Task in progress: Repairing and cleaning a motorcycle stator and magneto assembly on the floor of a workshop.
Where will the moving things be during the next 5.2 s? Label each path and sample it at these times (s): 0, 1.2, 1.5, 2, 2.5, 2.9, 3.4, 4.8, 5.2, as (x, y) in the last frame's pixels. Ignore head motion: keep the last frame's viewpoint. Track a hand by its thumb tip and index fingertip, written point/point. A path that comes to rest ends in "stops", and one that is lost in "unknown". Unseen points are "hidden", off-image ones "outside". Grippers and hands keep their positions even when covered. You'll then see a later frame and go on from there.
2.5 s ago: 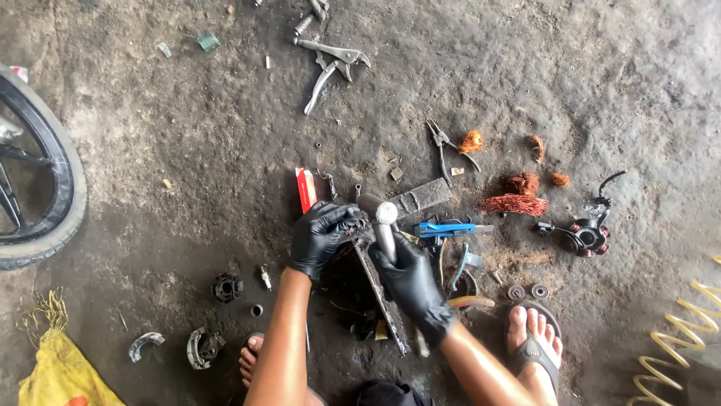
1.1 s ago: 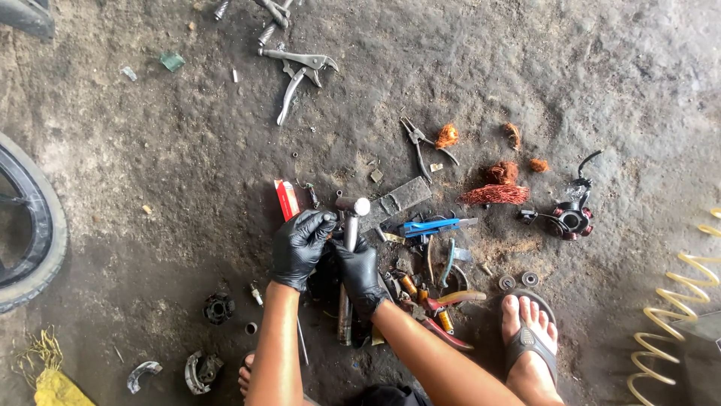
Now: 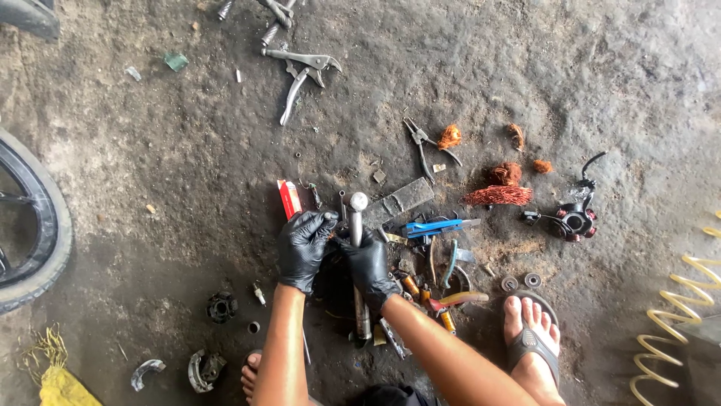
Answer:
steel hammer: (357, 239) (372, 234) (374, 238) (368, 255) (389, 248) (371, 257) (373, 283) stops
stator core with partly stripped copper winding: (335, 231) (340, 231) (338, 232) (329, 241) (311, 244) (321, 274) (309, 310) (332, 298) (308, 339)
left hand: (333, 220)/(332, 212) (336, 227)/(334, 220) (330, 227)/(330, 222) (328, 230)/(328, 225) (294, 237)/(306, 237) (291, 262)/(308, 260) (273, 266)/(291, 251) (333, 287)/(349, 289) (295, 304)/(313, 297)
right hand: (336, 238)/(339, 236) (350, 245)/(353, 243) (354, 250)/(359, 251) (353, 256)/(357, 258) (384, 260)/(391, 248) (363, 267)/(374, 259) (347, 303)/(322, 280) (391, 322)/(372, 280) (420, 301)/(409, 281)

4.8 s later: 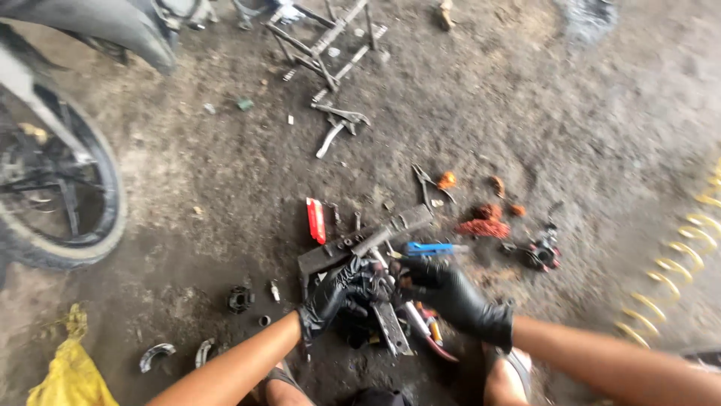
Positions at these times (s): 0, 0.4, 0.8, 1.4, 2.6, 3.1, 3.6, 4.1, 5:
stator core with partly stripped copper winding: (363, 282) (349, 292) (342, 283) (338, 304) (345, 298) (345, 298) (342, 292) (337, 301) (332, 294)
combination pliers with red and yellow handles: (430, 336) (430, 336) (436, 330) (435, 286) (401, 282) (399, 286) (397, 288) (392, 310) (395, 296)
left hand: (365, 272)/(377, 278) (344, 262)/(356, 262) (339, 264)/(342, 253) (327, 271)/(346, 278) (338, 266)/(348, 272) (343, 269)/(348, 273) (341, 265)/(353, 267) (346, 274)/(352, 280) (333, 264)/(346, 271)
right hand: (412, 294)/(399, 263) (431, 309)/(423, 291) (448, 330)/(451, 329) (472, 334)/(457, 320) (392, 307)/(393, 275) (391, 309)/(397, 288) (396, 297)/(391, 296) (391, 328)/(396, 329) (395, 307)/(389, 300)

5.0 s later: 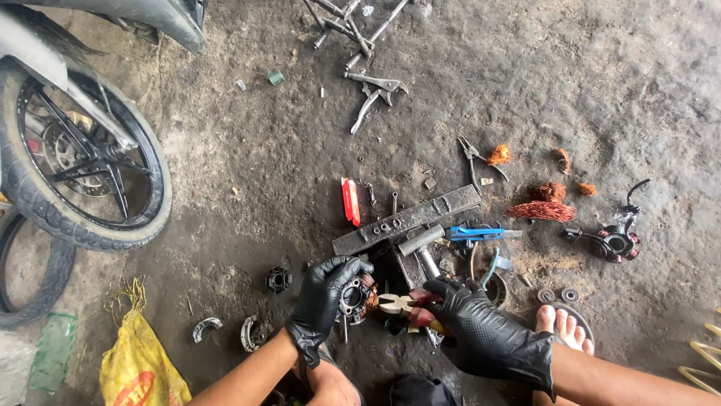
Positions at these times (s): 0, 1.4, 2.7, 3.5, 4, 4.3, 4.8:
stator core with partly stripped copper winding: (354, 297) (363, 298) (363, 290) (375, 284) (368, 295) (369, 297) (381, 299)
combination pliers with red and yellow handles: (420, 307) (421, 297) (436, 289) (435, 290) (432, 315) (427, 320) (429, 328)
left hand: (353, 264)/(369, 271) (355, 269)/(370, 278) (349, 264)/(368, 264) (348, 276)/(360, 256) (353, 264)/(372, 258) (361, 266)/(379, 263) (370, 271)/(387, 271)
right hand: (425, 308)/(419, 299) (442, 314)/(430, 286) (443, 290)/(431, 285) (441, 312)/(441, 314) (444, 326)/(422, 313) (449, 347)/(431, 331) (430, 351)/(426, 339)

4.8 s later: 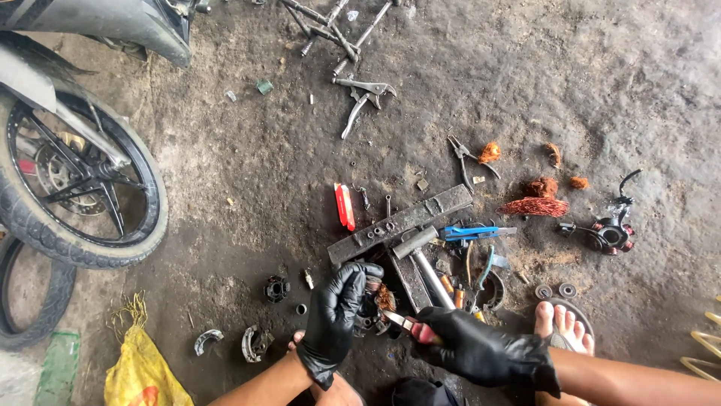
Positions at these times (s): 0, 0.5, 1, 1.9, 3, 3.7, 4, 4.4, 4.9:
stator core with partly stripped copper winding: (370, 304) (377, 308) (371, 311) (378, 316) (382, 303) (382, 313) (384, 313) (378, 306) (384, 315)
combination pliers with red and yellow handles: (420, 330) (422, 331) (420, 338) (424, 339) (428, 336) (430, 353) (428, 345) (422, 333) (440, 347)
left hand: (357, 277)/(375, 275) (379, 284)/(386, 279) (371, 287)/(377, 279) (388, 287)/(390, 296) (385, 298)/(383, 286) (400, 291)/(383, 296) (400, 281)/(391, 281) (385, 271)/(383, 284) (384, 297)/(388, 306)
right hand: (421, 354)/(418, 342) (423, 344)/(423, 339) (425, 355)/(412, 339) (431, 347)/(437, 357) (428, 348)/(438, 351) (435, 364)/(438, 365) (438, 363)/(425, 353) (438, 343)/(426, 332) (456, 357)/(452, 351)

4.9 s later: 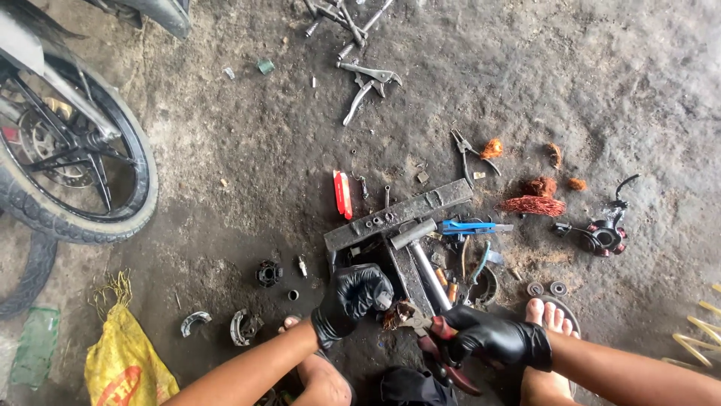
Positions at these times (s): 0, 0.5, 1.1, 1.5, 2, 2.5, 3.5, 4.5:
stator core with partly stripped copper winding: (383, 304) (384, 307) (380, 293) (383, 306) (377, 306) (373, 302) (383, 300) (352, 275)
combination pliers with red and yellow handles: (436, 338) (439, 336) (425, 294) (431, 316) (416, 328) (427, 329) (432, 320) (452, 292)
left hand: (385, 287)/(387, 296) (392, 283)/(396, 290) (375, 254)/(383, 271) (388, 284)/(389, 279) (391, 281)/(388, 279) (379, 273)/(378, 275) (391, 281)/(391, 276) (348, 240)/(360, 253)
right hand: (452, 349)/(448, 343) (455, 351)/(457, 347) (435, 305)/(423, 285) (436, 327)/(430, 310) (430, 343)/(412, 328) (435, 346)/(416, 334) (426, 331)/(427, 324) (451, 304)/(444, 297)

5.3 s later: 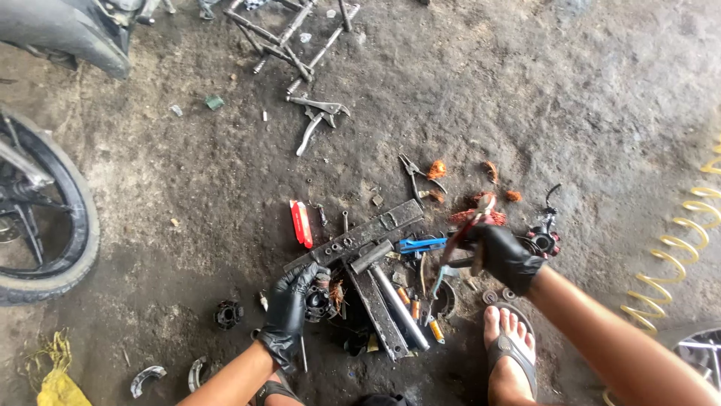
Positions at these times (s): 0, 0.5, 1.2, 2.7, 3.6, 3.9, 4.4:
stator core with partly stripped copper winding: (320, 299) (328, 303) (337, 309) (329, 307) (326, 298) stops
combination pliers with red and yellow handles: (470, 229) (402, 305) (396, 331) (394, 301) (388, 299) stops
left hand: (311, 268)/(325, 277) (317, 274)/(330, 274) (322, 281)/(338, 283) (316, 281)/(334, 278) (306, 277)/(330, 278) (312, 281)/(324, 270) (303, 279)/(321, 277)
right hand: (466, 238)/(459, 236) (402, 299)/(393, 306) (407, 327)/(413, 337) (392, 310)/(397, 264) (384, 313)/(390, 288) (388, 315)/(380, 287) (383, 311)/(383, 286)

